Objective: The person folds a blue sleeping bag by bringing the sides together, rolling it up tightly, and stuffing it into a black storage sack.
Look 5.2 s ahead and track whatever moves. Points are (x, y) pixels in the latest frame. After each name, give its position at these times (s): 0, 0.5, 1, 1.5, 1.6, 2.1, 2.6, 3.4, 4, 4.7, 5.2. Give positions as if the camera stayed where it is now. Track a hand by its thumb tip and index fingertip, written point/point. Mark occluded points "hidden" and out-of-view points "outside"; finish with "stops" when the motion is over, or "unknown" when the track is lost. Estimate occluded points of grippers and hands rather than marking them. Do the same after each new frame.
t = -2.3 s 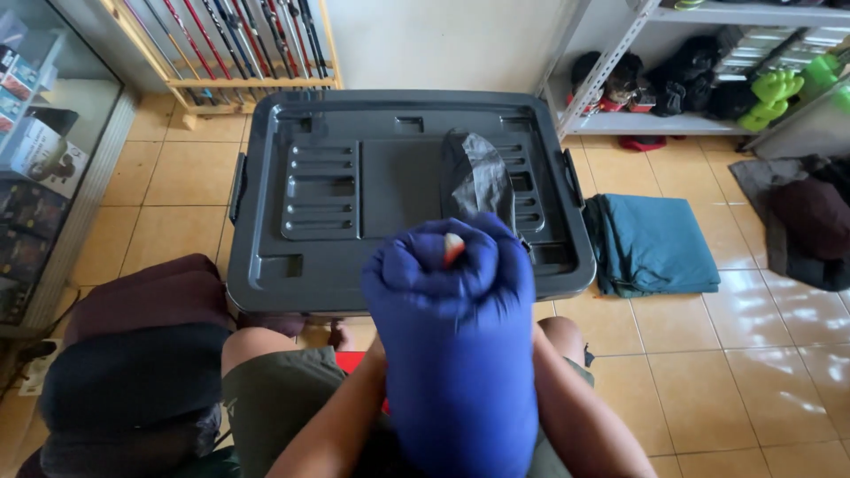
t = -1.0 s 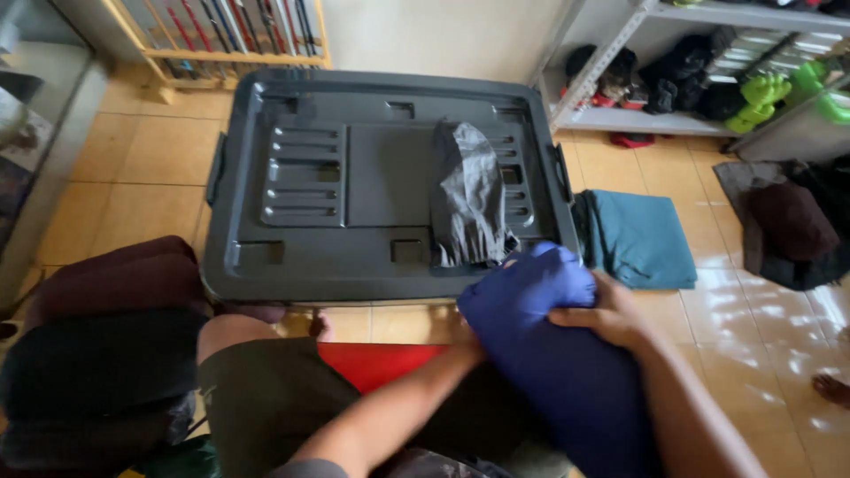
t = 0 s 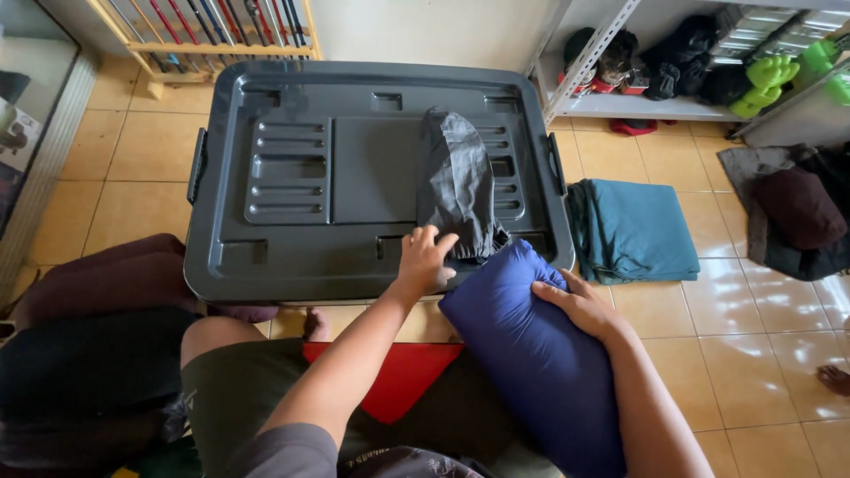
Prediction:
rolled blue sleeping bag: (545, 356) (539, 366) (540, 360) (537, 364) (541, 374) (546, 374) (548, 370) (557, 361) (567, 377) (514, 308) (518, 335)
dark gray drawstring storage sack: (457, 183) (473, 174) (545, 201) (560, 211) (542, 224) (534, 254) (506, 253) (486, 257) (502, 288) (461, 213) (445, 234)
left hand: (449, 273)/(455, 240) (489, 200)/(492, 192) (511, 240)/(524, 233) (525, 247)/(529, 238) (550, 269)/(559, 260) (481, 300)/(480, 288) (451, 293)/(455, 280) (455, 291)/(459, 289) (502, 335)/(497, 323) (476, 270)/(463, 264) (523, 255)/(509, 247)
right hand: (534, 288)/(558, 275) (524, 300)/(541, 270) (533, 298)/(550, 279) (527, 297)/(561, 258) (526, 301)/(568, 242) (547, 295)/(563, 280) (563, 288)/(574, 277) (577, 285)/(582, 282) (581, 275)/(583, 275) (526, 219)/(547, 216) (527, 228)/(539, 222)

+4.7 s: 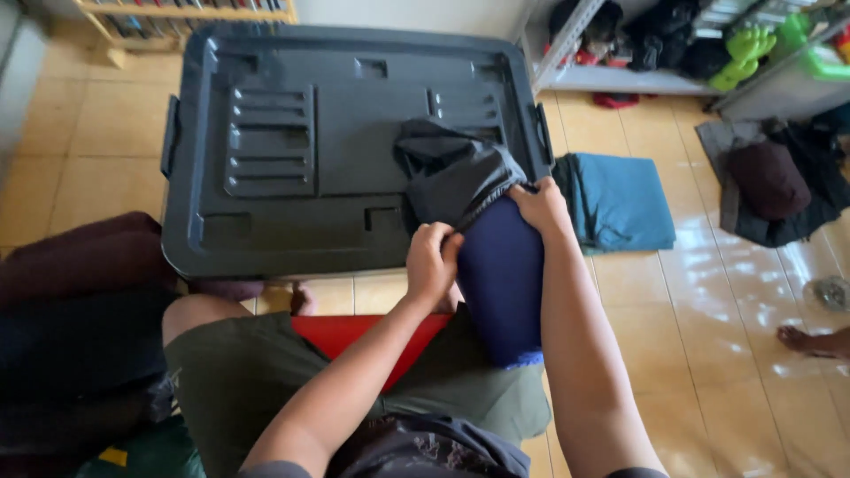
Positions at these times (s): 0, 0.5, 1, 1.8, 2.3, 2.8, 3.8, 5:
rolled blue sleeping bag: (502, 279) (506, 305) (515, 323) (524, 326) (521, 327) (516, 322) (514, 305) (532, 304)
dark gray drawstring storage sack: (456, 175) (434, 194) (446, 196) (440, 201) (446, 202) (445, 199) (455, 194) (488, 192)
left hand: (465, 242)/(452, 236) (511, 226)/(497, 217) (535, 240)/(527, 242) (535, 231)/(531, 239) (536, 246)/(534, 249) (542, 257)/(543, 258) (450, 274)/(441, 266) (526, 276)/(513, 254)
right hand: (513, 191)/(533, 189) (514, 200)/(525, 194) (533, 229)/(530, 212) (516, 275)/(534, 251) (534, 263)/(544, 250) (538, 243)/(538, 241) (496, 263)/(518, 213) (539, 240)/(554, 225)

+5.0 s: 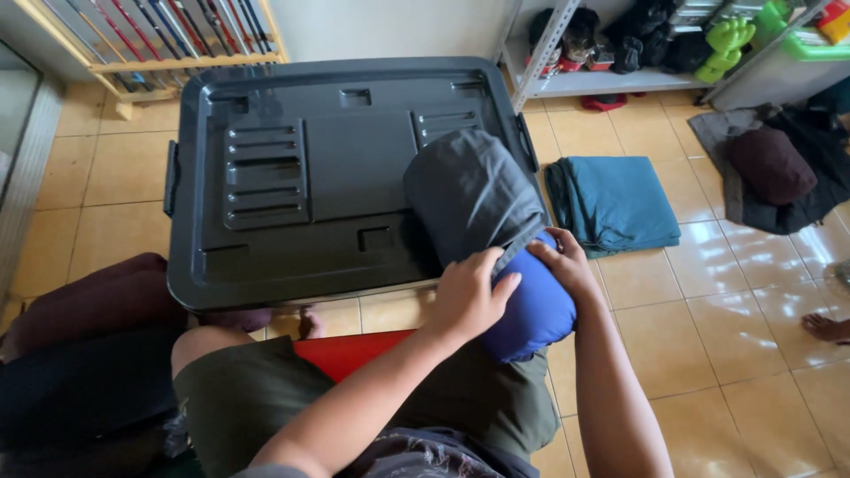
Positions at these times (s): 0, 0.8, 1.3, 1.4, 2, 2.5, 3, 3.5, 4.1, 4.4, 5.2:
rolled blue sleeping bag: (527, 305) (508, 330) (528, 323) (521, 318) (520, 255) (535, 256) (515, 303) (522, 306) (511, 316) (524, 300) (524, 280)
dark gray drawstring storage sack: (474, 199) (442, 222) (448, 240) (442, 241) (466, 193) (467, 194) (460, 205) (477, 212) (475, 224) (465, 228) (445, 230)
left hand: (516, 277)/(502, 257) (527, 256)/(515, 256) (536, 356)/(515, 295) (523, 359)/(506, 304) (474, 274)/(466, 269) (500, 242)/(495, 245) (506, 277)/(500, 260) (508, 288)/(498, 282) (486, 321)/(470, 312) (480, 317)/(462, 325) (511, 275)/(504, 271)
right hand: (530, 242)/(545, 226) (508, 294)/(521, 253) (527, 294)/(524, 262) (518, 294)/(520, 263) (486, 284)/(495, 250) (488, 282)/(497, 266) (524, 249)/(512, 228) (540, 276)/(534, 248) (529, 300)/(537, 272) (542, 268)/(550, 251) (513, 299)/(537, 270)

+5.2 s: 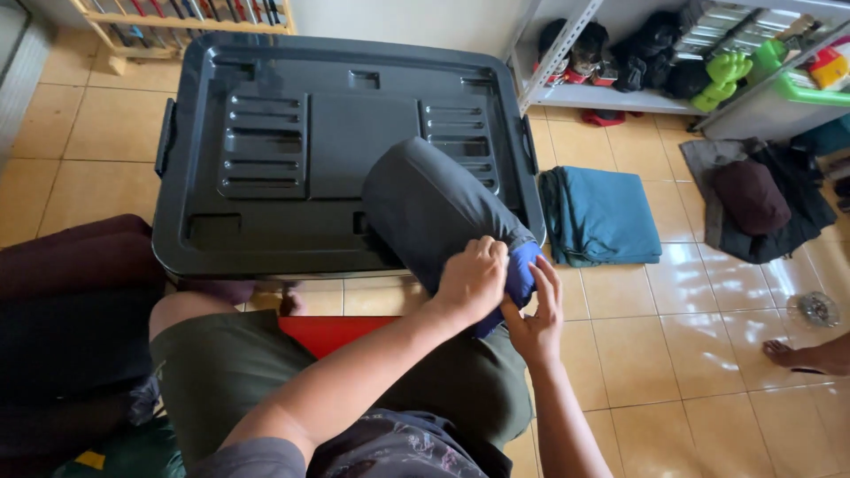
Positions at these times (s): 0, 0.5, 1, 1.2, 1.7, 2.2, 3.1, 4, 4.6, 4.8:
rolled blue sleeping bag: (518, 276) (546, 271) (506, 318) (493, 325) (457, 266) (425, 212) (435, 224) (447, 236) (429, 224) (412, 231)
dark gray drawstring storage sack: (445, 219) (450, 226) (447, 234) (447, 233) (408, 219) (348, 159) (359, 164) (411, 158) (377, 152) (371, 150)
left hand: (506, 270)/(499, 265) (526, 297)/(520, 295) (503, 329)/(488, 313) (477, 330)/(467, 321) (486, 297)/(477, 293) (382, 255)/(367, 247) (397, 259)/(389, 264) (413, 250)/(404, 251) (394, 245)/(375, 254) (384, 252)/(368, 258)
right hand: (505, 293)/(532, 266) (541, 287)/(566, 256) (533, 302)/(544, 289) (527, 304)/(544, 294) (452, 305)/(484, 267) (413, 251)/(420, 242) (396, 268)/(400, 274) (429, 251)/(429, 258) (396, 248)/(392, 248) (413, 256)/(411, 251)

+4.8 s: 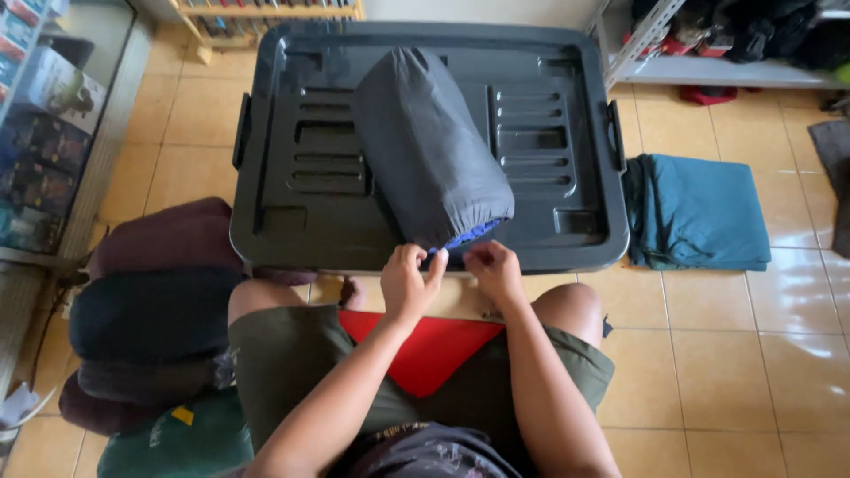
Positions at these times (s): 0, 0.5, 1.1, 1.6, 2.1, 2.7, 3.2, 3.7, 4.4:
rolled blue sleeping bag: (470, 235) hidden hidden (445, 243) (441, 248) (459, 266) (454, 256) (444, 251) hidden
dark gray drawstring storage sack: (430, 146) (428, 144) (440, 154) (422, 157) (420, 153) (416, 170) (417, 158) (419, 153) (422, 150)
left hand: (439, 256)/(423, 261) (500, 227)/(494, 214) (478, 252)/(466, 255) (401, 254)/(394, 249) (434, 239)/(432, 239) (446, 257)/(444, 221) (443, 205)/(443, 207) (440, 237)/(426, 196) (418, 213)/(421, 196)
right hand: (470, 258)/(468, 254) (469, 243)/(474, 232) (439, 248)/(446, 253) (453, 242)/(461, 243) (444, 240)/(453, 219) (487, 279)/(499, 271) (471, 271)/(472, 296) (509, 294)/(502, 305) (453, 285)/(450, 303)

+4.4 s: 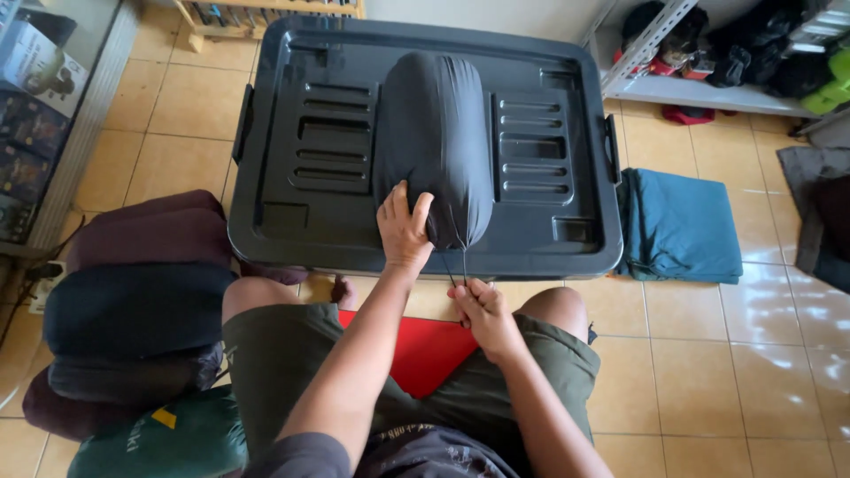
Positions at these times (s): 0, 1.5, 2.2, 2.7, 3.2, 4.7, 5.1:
left hand: (425, 211)/(431, 194) (403, 234)/(414, 255) (457, 210)/(441, 219) (411, 270)/(424, 278) (431, 305)/(420, 304) (416, 228)/(420, 242) (407, 283)/(417, 283)
right hand: (458, 284)/(454, 301) (421, 298)/(421, 333) (427, 291)/(425, 323) (427, 330)/(424, 337) (441, 316)/(436, 297) (421, 367)/(413, 363) (426, 304)/(427, 306)

